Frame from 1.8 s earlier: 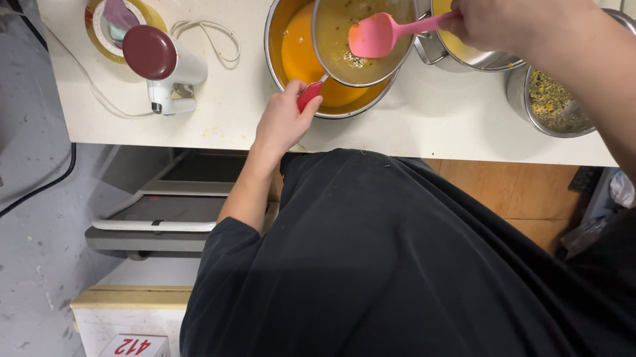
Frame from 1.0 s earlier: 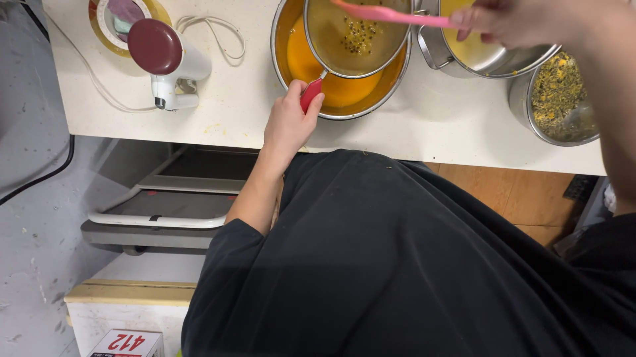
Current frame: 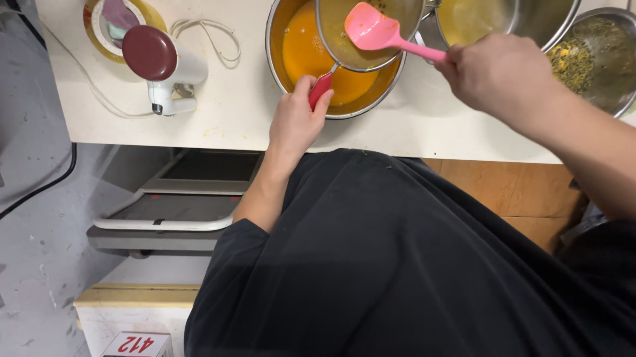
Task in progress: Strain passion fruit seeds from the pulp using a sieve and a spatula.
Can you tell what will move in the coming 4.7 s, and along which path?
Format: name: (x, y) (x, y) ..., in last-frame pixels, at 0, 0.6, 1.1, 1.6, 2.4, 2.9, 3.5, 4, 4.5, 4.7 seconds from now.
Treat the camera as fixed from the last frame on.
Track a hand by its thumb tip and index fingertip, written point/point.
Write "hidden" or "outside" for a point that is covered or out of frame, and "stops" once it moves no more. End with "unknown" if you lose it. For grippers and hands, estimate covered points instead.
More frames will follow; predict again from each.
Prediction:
metal sieve with red handle: (369, 22) (369, 24) (368, 24) (350, 16) (365, 29) (361, 24) (359, 26) (365, 20) (375, 21) (369, 18)
pink silicone spatula: (396, 39) (398, 22) (395, 22) (385, 23) (385, 49) (395, 42) (382, 45) (384, 37) (399, 13) (398, 10)
left hand: (329, 91)/(317, 86) (329, 82)/(316, 70) (329, 82)/(317, 73) (319, 86)/(308, 79) (325, 94)/(312, 88) (325, 93)/(314, 88) (326, 97)/(314, 93) (326, 81)/(313, 78) (324, 63)/(308, 54) (322, 61)/(308, 53)
right hand: (438, 64)/(460, 70) (445, 46)/(475, 55) (435, 41)/(467, 47) (435, 51)/(463, 52) (424, 65)/(448, 69) (438, 59)/(459, 61) (424, 68)/(448, 70) (430, 52)/(450, 54) (447, 29)/(476, 35) (447, 27)/(477, 33)

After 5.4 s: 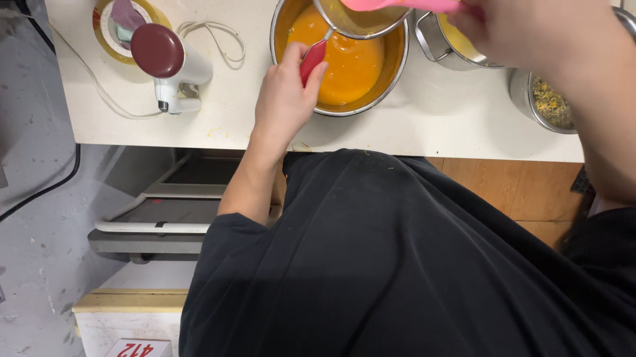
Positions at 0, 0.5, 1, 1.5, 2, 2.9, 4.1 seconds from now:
metal sieve with red handle: (363, 12) (351, 2) (358, 9) (361, 13) (344, 8) (370, 4) (358, 10)
pink silicone spatula: (402, 3) (411, 3) (403, 20) (411, 27) (414, 42) (419, 21) (391, 46)
left hand: (322, 62)/(309, 53) (315, 73)/(303, 69) (321, 78)/(307, 72) (322, 85)/(309, 82) (310, 83)/(298, 82) (307, 32)/(297, 33) (295, 40)/(283, 38)
right hand: (447, 16)/(480, 23) (458, 39)/(470, 34) (443, 47)/(457, 40) (455, 54)/(478, 52) (462, 73)/(477, 63) (430, 54)/(423, 25) (413, 75)/(404, 48)

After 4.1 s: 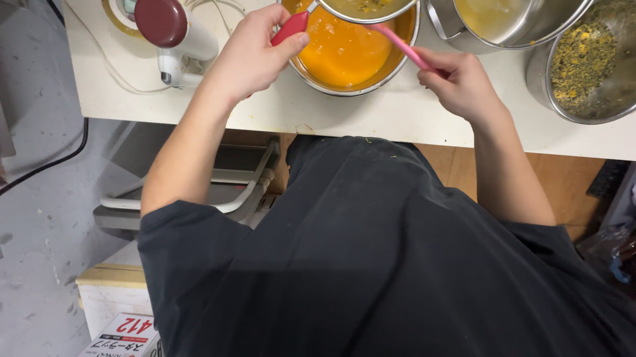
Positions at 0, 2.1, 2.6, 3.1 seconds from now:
metal sieve with red handle: (366, 7) (356, 13) (349, 11) (347, 10)
left hand: (303, 38)/(291, 36) (315, 72)/(306, 65) (312, 74)/(301, 68) (315, 77)/(305, 73)

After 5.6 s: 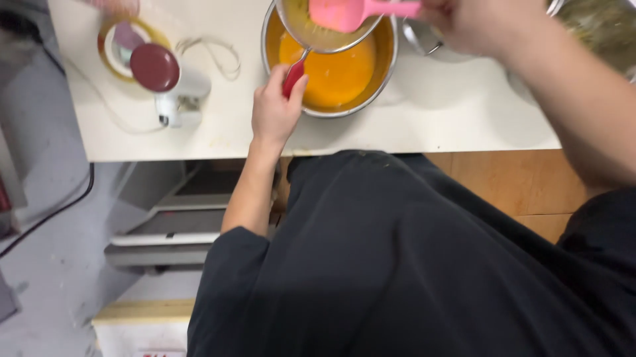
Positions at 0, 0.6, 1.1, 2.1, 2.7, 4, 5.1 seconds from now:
metal sieve with red handle: (330, 16) (364, 18) (573, 38) outside (626, 6) (614, 10) (621, 25)
pink silicone spatula: (366, 8) outside outside outside outside outside outside
left hand: (306, 72)/(297, 66) (333, 102)/(326, 97) (503, 92)/(497, 77) (595, 54)/(597, 41) (591, 37)/(590, 25) (576, 77)/(565, 75) (577, 84)/(575, 72)
right hand: (426, 9)/(444, 9) (486, 50)/(484, 36) outside outside outside outside outside/(632, 143)

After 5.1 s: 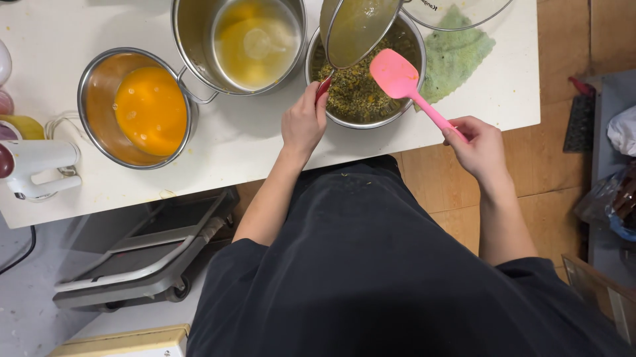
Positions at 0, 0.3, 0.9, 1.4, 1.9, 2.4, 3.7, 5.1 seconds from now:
metal sieve with red handle: (362, 26) (341, 21) (328, 51) (365, 24) (370, 49) outside stops
pink silicone spatula: (414, 95) (421, 91) (386, 70) (386, 115) stops
steel bowl of passion fruit seeds: (365, 73) (365, 73) (365, 73) (365, 73) (365, 73) (364, 77) (315, 11) outside
steel pot with two handles: (240, 35) (240, 35) (240, 35) (240, 35) (240, 35) (240, 35) (266, 115) (320, 84)
left hand: (326, 95)/(320, 84) (320, 95)/(314, 85) (313, 127)/(315, 122) (358, 104)/(354, 99) (376, 128)/(368, 113) (313, 121)/(306, 116) (256, 172)/(259, 169) (33, 53)/(31, 58)
right hand: (442, 129)/(443, 126) (443, 124)/(445, 121) (426, 96)/(426, 73) (458, 94)/(466, 83) (447, 114)/(449, 107) (386, 132)/(376, 125) (373, 52)/(366, 55) (358, 118)/(360, 118)

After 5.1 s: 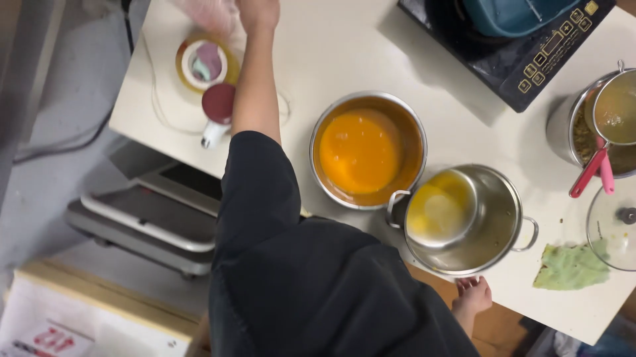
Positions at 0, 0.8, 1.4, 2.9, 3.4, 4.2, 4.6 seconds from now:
steel pot with two handles: (462, 219) (469, 261) (508, 231) (521, 203) stops
white digital kitchen scale: hidden (325, 11) (372, 307) (440, 274) (431, 273) (424, 265) (414, 256)
left hand: outside (339, 34)/outside (346, 279)/(344, 231) (386, 247)/(375, 231) (330, 233)/(331, 226) (306, 215)/(312, 210) (318, 203)/(321, 193)
right hand: (484, 278)/(480, 275) (482, 320)/(460, 288) (486, 285)/(477, 269) (419, 277)/(441, 252) (416, 279)/(445, 246) (413, 276)/(445, 245) (400, 263)/(443, 244)

